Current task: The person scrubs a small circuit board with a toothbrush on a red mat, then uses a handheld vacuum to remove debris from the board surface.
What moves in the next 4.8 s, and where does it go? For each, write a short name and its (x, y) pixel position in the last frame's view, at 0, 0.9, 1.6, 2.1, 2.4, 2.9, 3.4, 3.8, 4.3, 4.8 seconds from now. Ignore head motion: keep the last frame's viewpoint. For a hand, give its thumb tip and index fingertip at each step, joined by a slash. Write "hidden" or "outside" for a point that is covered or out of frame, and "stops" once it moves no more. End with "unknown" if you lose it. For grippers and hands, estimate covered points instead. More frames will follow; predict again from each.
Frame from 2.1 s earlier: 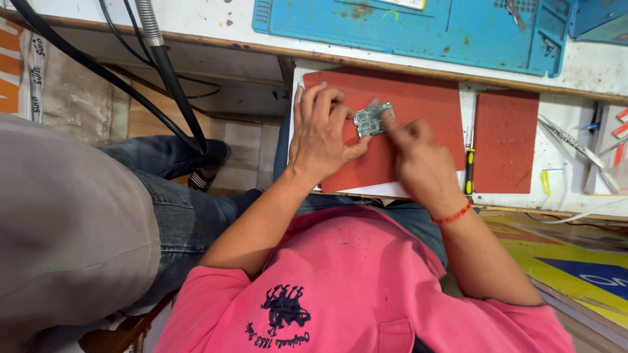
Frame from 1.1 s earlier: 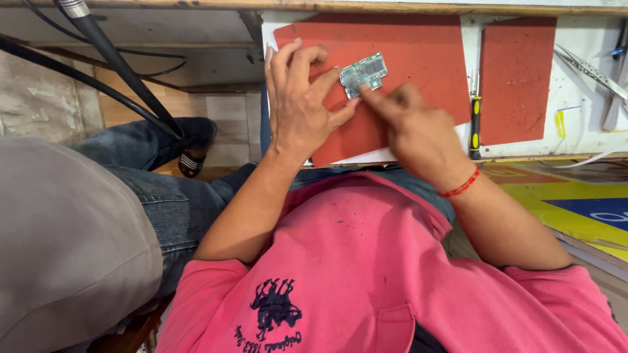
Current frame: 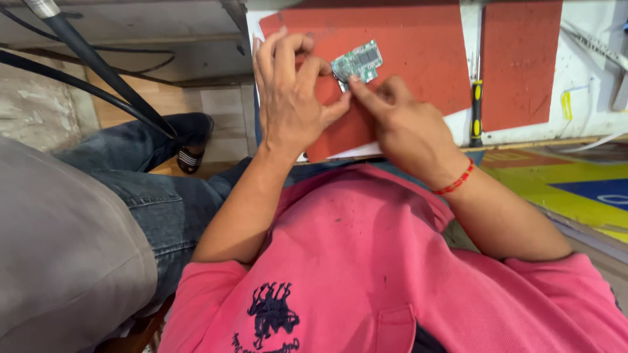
toothbrush: (347, 74) (364, 69) (352, 64) (343, 79) (356, 64) (365, 52) (370, 46) (354, 66) (364, 53) (365, 52)

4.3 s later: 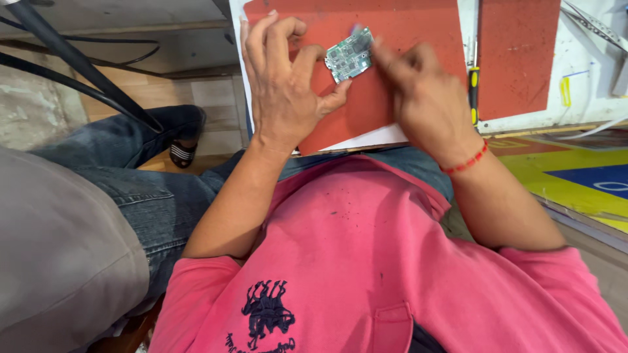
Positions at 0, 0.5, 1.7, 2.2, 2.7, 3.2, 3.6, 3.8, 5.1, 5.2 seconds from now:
toothbrush: (366, 39) (367, 37) (350, 67) (355, 53) (363, 35) (367, 35) (345, 64) (350, 54) (343, 49) (340, 49)
right hand: (396, 90)/(369, 55) (396, 91)/(369, 54) (386, 100)/(359, 65) (378, 88)/(359, 51) (389, 84)/(364, 47) (386, 88)/(364, 53) (392, 89)/(364, 58) (385, 78)/(360, 42) (378, 95)/(352, 58) (376, 96)/(353, 59)

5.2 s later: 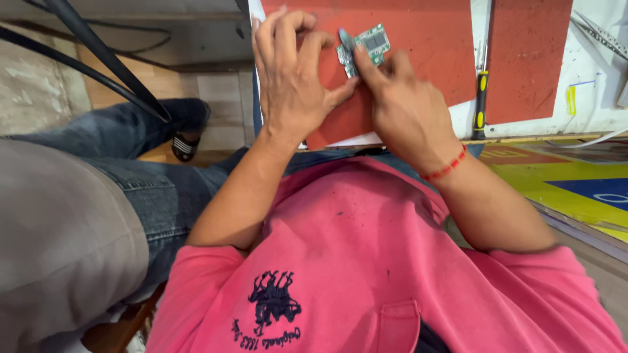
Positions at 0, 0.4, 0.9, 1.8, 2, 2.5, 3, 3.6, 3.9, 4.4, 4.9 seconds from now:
toothbrush: (350, 45) (356, 64) (345, 67) (350, 66) (374, 24) (373, 27) (379, 28) (360, 60) (381, 27) (371, 30) (371, 63)
right hand: (385, 94)/(363, 56) (378, 95)/(356, 54) (390, 94)/(365, 57) (388, 90)/(366, 59) (396, 90)/(372, 58) (396, 87)/(374, 52) (401, 91)/(377, 58) (402, 93)/(377, 58) (407, 90)/(385, 50) (392, 88)/(375, 50) (391, 92)/(369, 47)

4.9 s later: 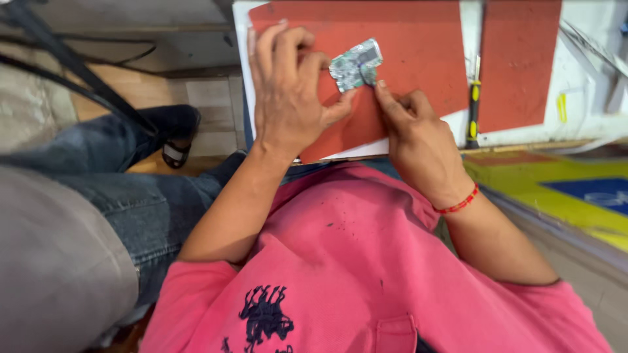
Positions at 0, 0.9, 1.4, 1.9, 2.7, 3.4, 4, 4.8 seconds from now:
toothbrush: (371, 77) (384, 50) (382, 41) (360, 58) (358, 77) (360, 82) (374, 77) (377, 51)
left hand: (349, 88)/(324, 63) (347, 98)/(326, 75) (347, 96)/(326, 70) (347, 94)/(327, 67) (350, 95)/(329, 69) (345, 91)/(328, 69) (333, 78)/(324, 73) (347, 95)/(331, 63)
right hand: (391, 106)/(370, 62) (407, 110)/(383, 76) (409, 100)/(389, 55) (396, 97)/(374, 56) (400, 108)/(372, 72) (408, 117)/(380, 80) (396, 113)/(380, 82) (394, 108)/(374, 73)

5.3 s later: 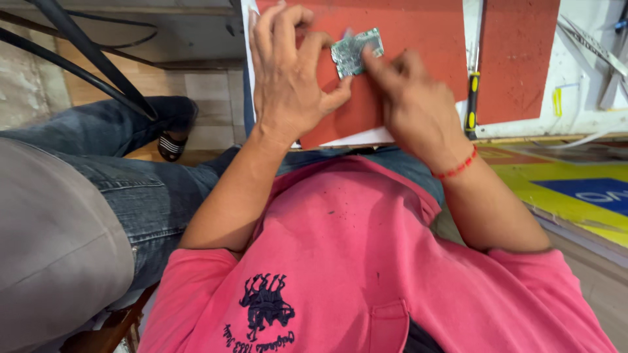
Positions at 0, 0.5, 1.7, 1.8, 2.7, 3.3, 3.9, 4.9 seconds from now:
toothbrush: (357, 45) (370, 43) (383, 38) (355, 74) (378, 31) (351, 74) (370, 44) (371, 30)
left hand: (346, 80)/(329, 47) (348, 84)/(330, 54) (347, 92)/(329, 62) (347, 89)/(329, 56) (344, 89)/(325, 56) (346, 90)/(328, 59) (347, 89)/(328, 58) (346, 83)/(329, 53)
right hand: (390, 93)/(368, 58) (398, 91)/(377, 55) (399, 98)/(379, 64) (393, 93)/(376, 60) (395, 95)/(375, 58) (395, 97)/(371, 61) (393, 92)/(371, 56) (390, 92)/(369, 53)

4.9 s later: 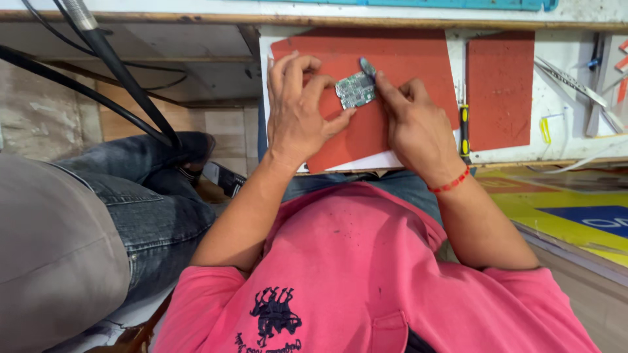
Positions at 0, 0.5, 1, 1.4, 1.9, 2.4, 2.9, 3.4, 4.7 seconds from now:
toothbrush: (370, 70) (379, 72) (375, 72) (357, 97) (361, 82) (356, 106) (361, 84) (352, 95) (352, 93)
right hand: (389, 122)/(369, 89) (400, 128)/(380, 94) (394, 126)/(374, 92) (391, 124)/(368, 94) (390, 116)/(371, 89) (382, 130)/(360, 99) (385, 114)/(373, 86) (395, 119)/(369, 90) (387, 119)/(363, 89)

